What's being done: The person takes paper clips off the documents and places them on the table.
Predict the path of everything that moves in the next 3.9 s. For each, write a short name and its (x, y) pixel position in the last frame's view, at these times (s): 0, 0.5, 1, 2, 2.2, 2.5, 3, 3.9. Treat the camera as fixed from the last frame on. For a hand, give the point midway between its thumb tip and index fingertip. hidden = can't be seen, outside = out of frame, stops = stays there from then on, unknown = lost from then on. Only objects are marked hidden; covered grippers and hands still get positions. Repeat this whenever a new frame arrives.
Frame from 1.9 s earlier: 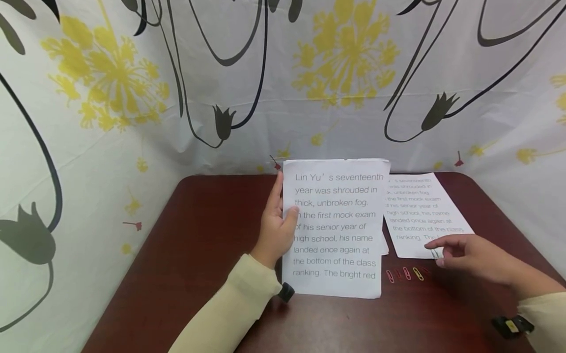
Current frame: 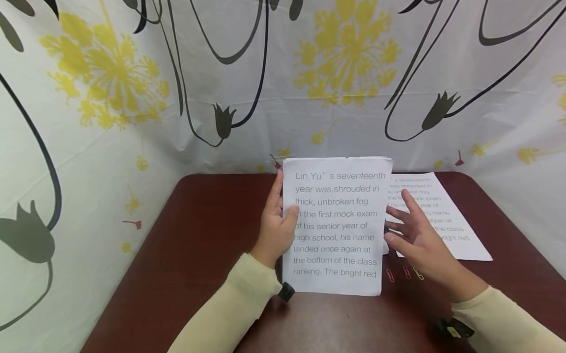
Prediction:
stack of white sheets with English text: (335, 226) (332, 222) (324, 214) (323, 203) (322, 200) (315, 202) (293, 203) (268, 210)
left hand: (296, 189) (289, 186) (279, 181) (285, 199) (284, 211) (281, 219) (263, 214) (240, 215)
right hand: (400, 214) (386, 219) (378, 230) (374, 214) (371, 210) (362, 205) (339, 208) (307, 217)

